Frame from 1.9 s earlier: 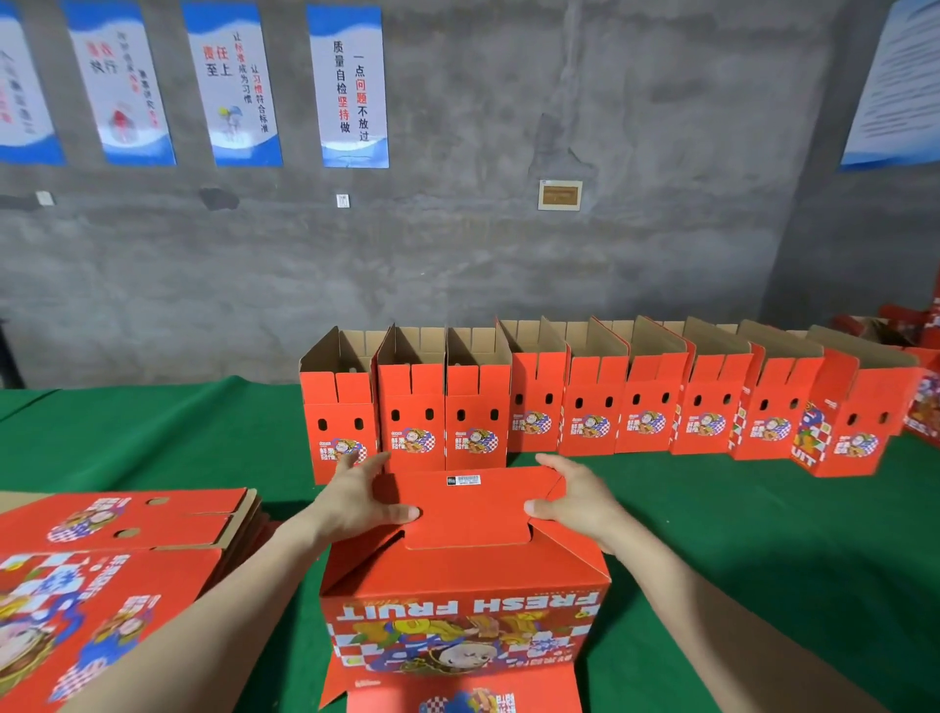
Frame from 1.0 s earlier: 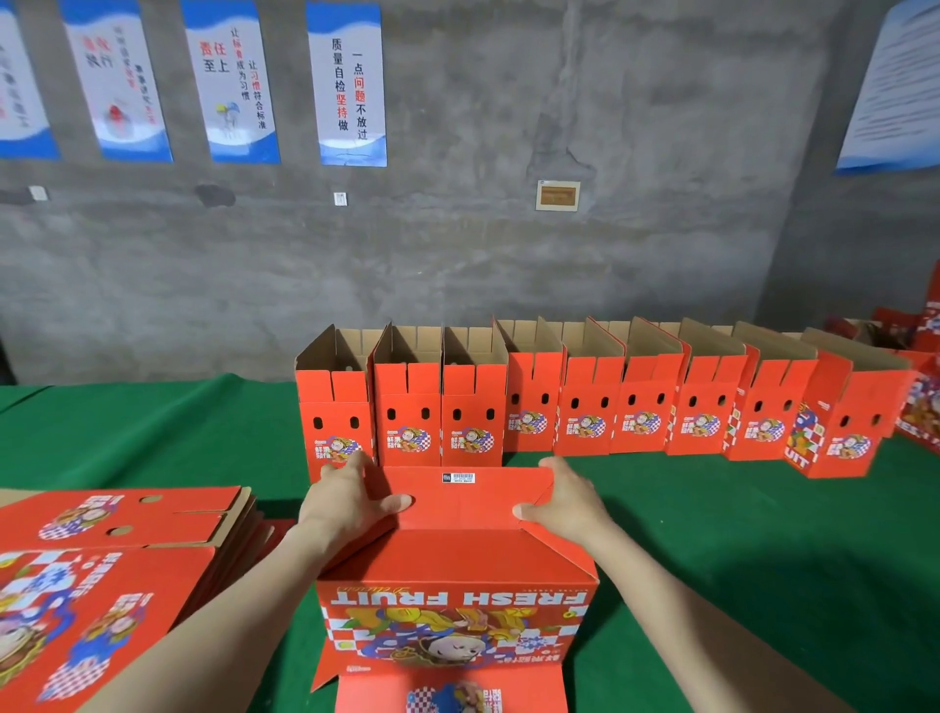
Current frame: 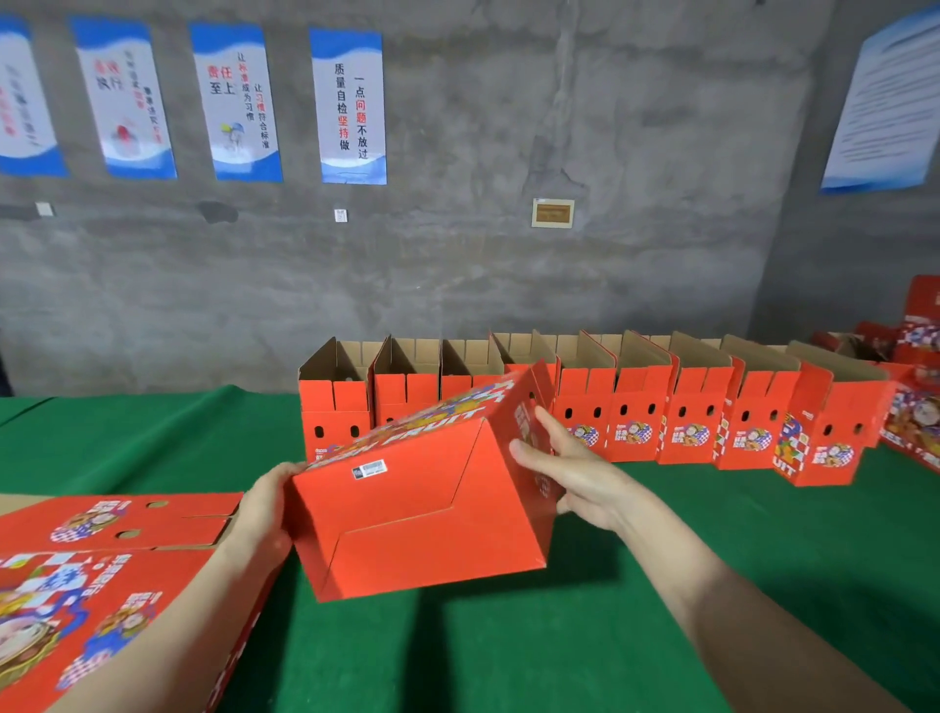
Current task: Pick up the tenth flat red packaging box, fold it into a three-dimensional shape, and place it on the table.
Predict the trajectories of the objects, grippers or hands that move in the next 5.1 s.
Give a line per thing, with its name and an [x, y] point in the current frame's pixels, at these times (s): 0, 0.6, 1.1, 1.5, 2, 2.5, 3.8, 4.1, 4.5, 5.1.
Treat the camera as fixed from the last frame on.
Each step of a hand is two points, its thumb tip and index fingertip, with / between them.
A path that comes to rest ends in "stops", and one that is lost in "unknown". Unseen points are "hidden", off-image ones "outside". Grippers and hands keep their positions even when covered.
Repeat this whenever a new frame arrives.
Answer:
red fruit packaging box: [429, 488] [471, 464] [477, 512] [479, 541] [498, 545] [652, 506] [878, 480] [855, 474] stops
red fruit packaging box: [81, 588] [81, 588] [81, 588] [81, 588] [81, 588] [81, 588] [81, 588] [81, 588] [81, 588] outside
left hand: [308, 469]/[317, 470] [356, 541]/[374, 516] [436, 500]/[461, 513] [437, 493]/[440, 496] [451, 536]/[460, 529] [629, 515]/[633, 506] [873, 496]/[883, 453] [830, 482]/[820, 441] [583, 520]/[589, 509] [56, 662]/[28, 644]
right hand: [504, 451]/[531, 405] [497, 485]/[508, 379] [500, 562]/[476, 508] [484, 638]/[464, 582] [479, 610]/[493, 596] [667, 582]/[676, 573] [887, 509]/[926, 513] [828, 455]/[828, 445] [622, 483]/[615, 484] [92, 652]/[125, 607]

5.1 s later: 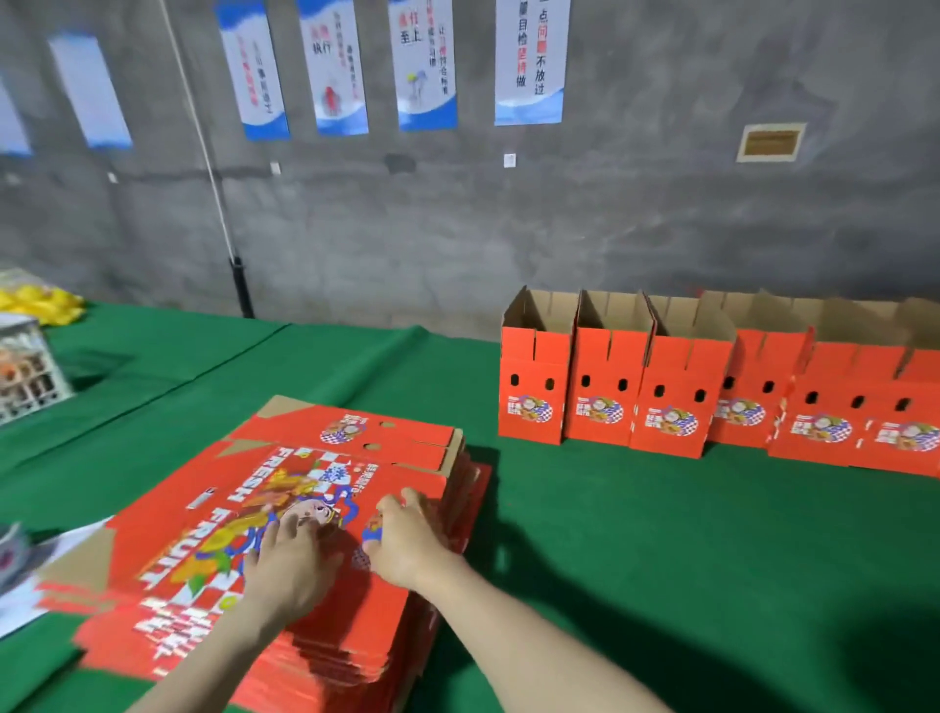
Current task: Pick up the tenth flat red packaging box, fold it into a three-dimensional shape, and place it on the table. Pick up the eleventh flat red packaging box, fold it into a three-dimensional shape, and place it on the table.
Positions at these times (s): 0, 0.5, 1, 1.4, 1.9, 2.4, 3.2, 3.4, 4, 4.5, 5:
red fruit packaging box: [272, 522] [317, 558] [539, 533] [798, 589] outside outside outside outside outside outside outside
left hand: [345, 542]/[323, 521] [397, 580]/[427, 552] [407, 474]/[399, 479] [562, 447]/[581, 453] [701, 451]/[716, 447] [766, 433]/[774, 460] [708, 442]/[657, 483] [718, 450]/[661, 490] [651, 456]/[641, 431] [633, 495]/[653, 399] [670, 481]/[728, 386]
right hand: [369, 542]/[385, 510] [516, 519]/[525, 538] [702, 502]/[698, 507] [809, 552]/[809, 543] [917, 451]/[904, 453] [843, 476]/[854, 498] outside outside outside [926, 560]/outside [879, 508]/[860, 434]

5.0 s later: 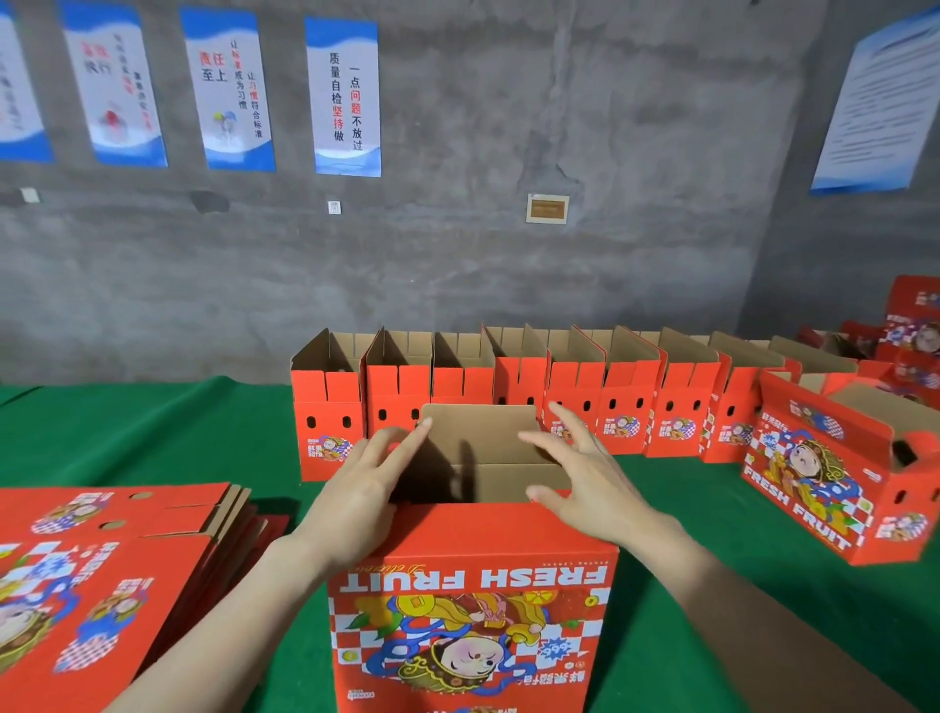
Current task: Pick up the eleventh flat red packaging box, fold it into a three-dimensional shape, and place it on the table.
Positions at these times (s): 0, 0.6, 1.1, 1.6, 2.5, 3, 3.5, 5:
red fruit packaging box: [470, 573] [466, 560] [468, 560] [464, 568] [470, 592] [470, 590] [470, 599] [523, 524]
left hand: [388, 492]/[414, 407] [424, 484]/[430, 475] [418, 479]/[416, 423] [409, 493]/[399, 407] [443, 508]/[413, 458] [437, 515]/[414, 464] [422, 487]/[402, 453] [501, 535]/[504, 545]
right hand: [531, 483]/[517, 431] [551, 426]/[520, 407] [525, 480]/[538, 425] [525, 503]/[541, 441] [516, 506]/[512, 455] [509, 511]/[510, 455] [548, 459]/[548, 452] [516, 579]/[522, 546]

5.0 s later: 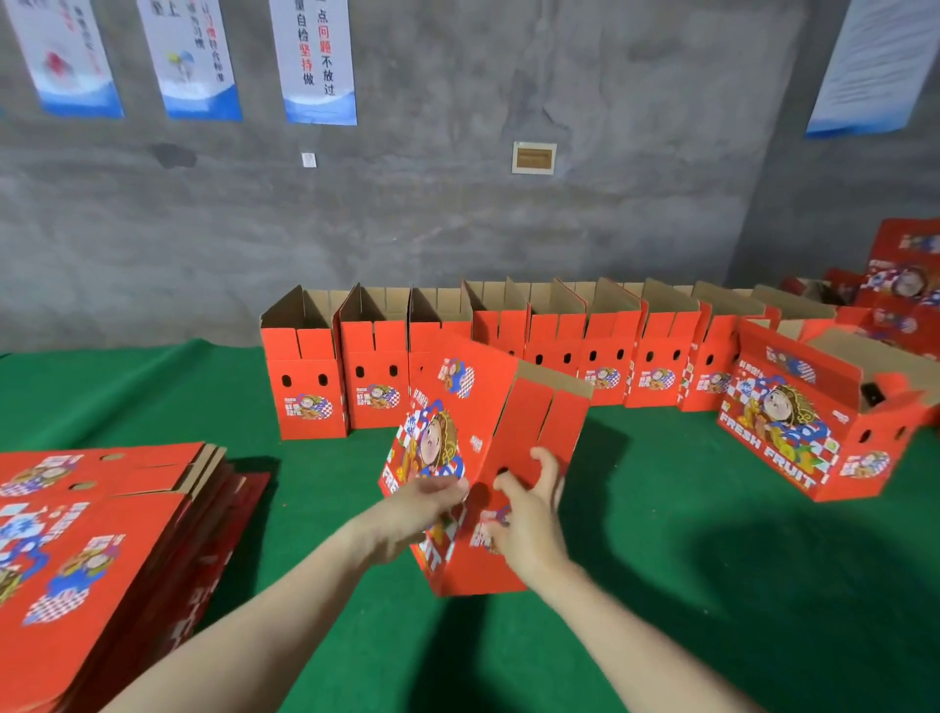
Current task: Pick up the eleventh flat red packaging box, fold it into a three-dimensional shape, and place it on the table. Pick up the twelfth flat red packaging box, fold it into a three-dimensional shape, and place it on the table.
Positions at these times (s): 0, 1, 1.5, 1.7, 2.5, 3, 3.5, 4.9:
red fruit packaging box: [482, 468] [553, 462] [736, 432] [775, 399] [782, 398] [754, 405] stops
red fruit packaging box: [66, 551] [66, 551] [66, 551] [66, 551] [66, 551] [66, 551] outside [211, 489]
left hand: [468, 482]/[474, 491] [485, 476]/[499, 448] [712, 391]/[701, 392] [726, 373]/[729, 381] [726, 418]/[729, 397] [522, 449]/[527, 448] [71, 589]/[40, 595] [75, 495]/[107, 466]
right hand: [486, 523]/[492, 492] [525, 566]/[530, 537] [678, 501]/[697, 487] [717, 469]/[734, 456] [763, 439]/[787, 437] [532, 414]/[528, 423] [136, 581]/[149, 551] [409, 458]/[408, 458]

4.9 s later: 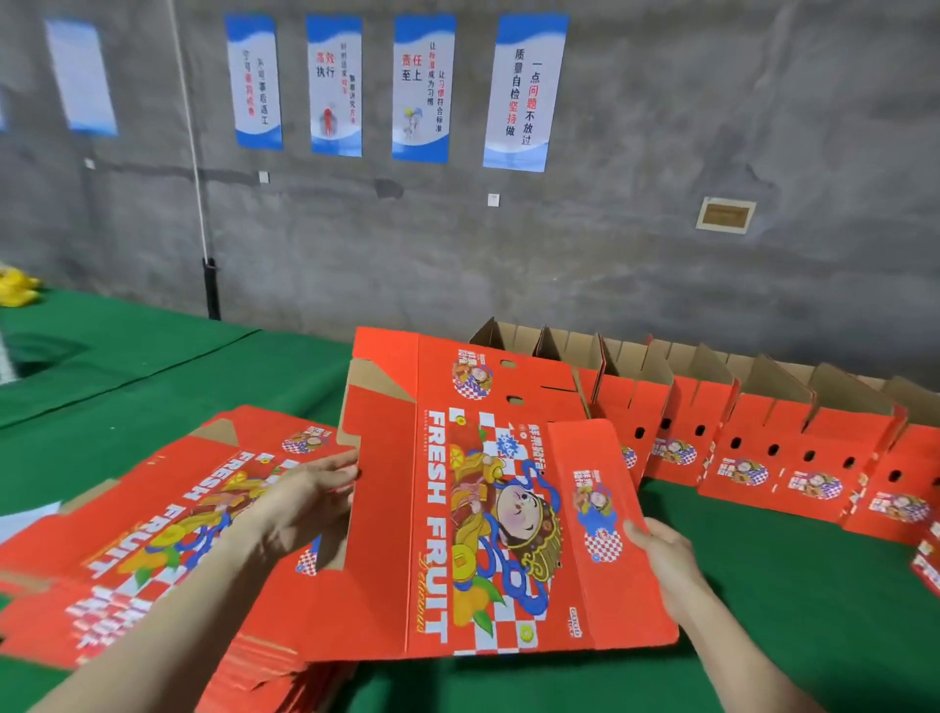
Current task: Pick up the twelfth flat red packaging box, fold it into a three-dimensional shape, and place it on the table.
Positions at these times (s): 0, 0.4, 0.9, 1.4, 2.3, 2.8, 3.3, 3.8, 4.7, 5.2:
red fruit packaging box: [477, 507] [488, 503] [473, 495] [585, 492] [633, 543] [654, 520] [654, 530] [641, 533] [645, 583] [643, 619]
left hand: [360, 475]/[380, 455] [372, 459]/[388, 470] [476, 475]/[484, 458] [596, 364]/[586, 423] [627, 427]/[623, 414] [863, 446]/[730, 415] [666, 395]/[662, 410] [616, 380]/[593, 390] [571, 428]/[570, 482] [557, 510]/[544, 494]
right hand: [619, 523]/[615, 521] [628, 525]/[628, 524] [574, 495]/[586, 461] [705, 442]/[713, 428] [837, 493]/[835, 476] [750, 497]/[731, 452] [752, 453]/[774, 418] [781, 451]/[781, 450] [870, 491]/[818, 509] [857, 551]/[882, 618]

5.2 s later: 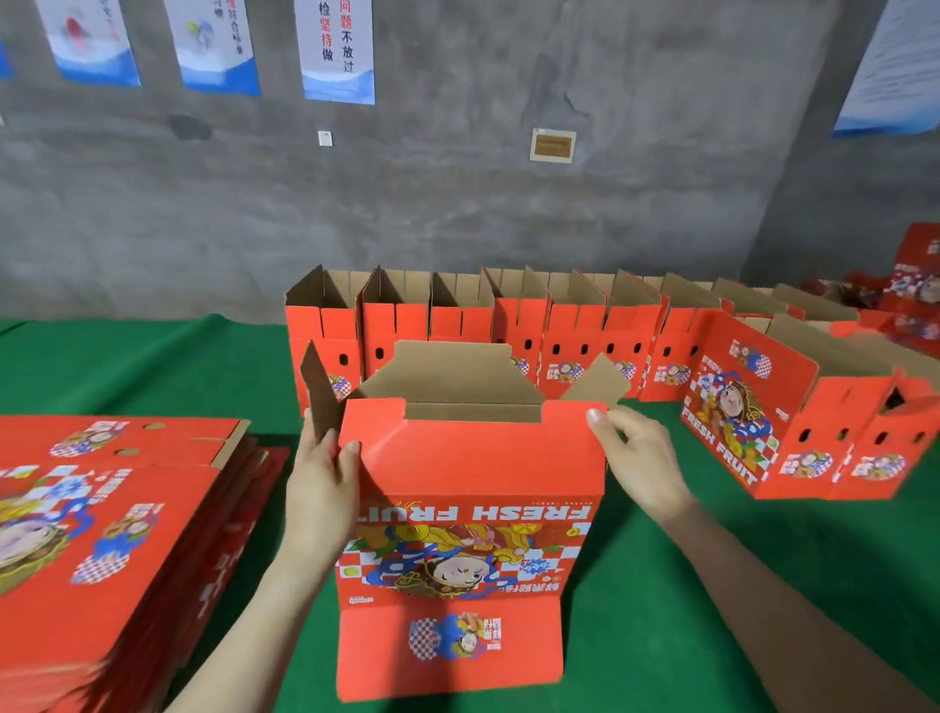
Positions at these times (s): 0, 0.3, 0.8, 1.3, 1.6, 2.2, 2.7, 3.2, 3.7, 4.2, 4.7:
red fruit packaging box: [463, 515] [468, 521] [464, 524] [457, 515] [451, 501] [459, 523] [461, 527] [460, 526] [461, 523] [433, 457] [504, 425]
left hand: [349, 440]/[343, 429] [330, 463]/[326, 431] [381, 481]/[365, 388] [407, 402]/[443, 372] [398, 424]/[413, 353] [371, 421]/[389, 415] [407, 453]/[388, 408] [406, 451]/[384, 407] [402, 417]/[381, 406] [321, 382]/[313, 395] [462, 457]/[473, 467]
right hand: [591, 411]/[604, 457] [583, 423]/[593, 448] [571, 471]/[581, 380] [573, 464]/[575, 391] [558, 468]/[575, 385] [565, 388]/[542, 408] [509, 449]/[517, 395] [506, 451]/[518, 396] [551, 469]/[548, 501] [553, 445]/[540, 402] [512, 493]/[499, 441]

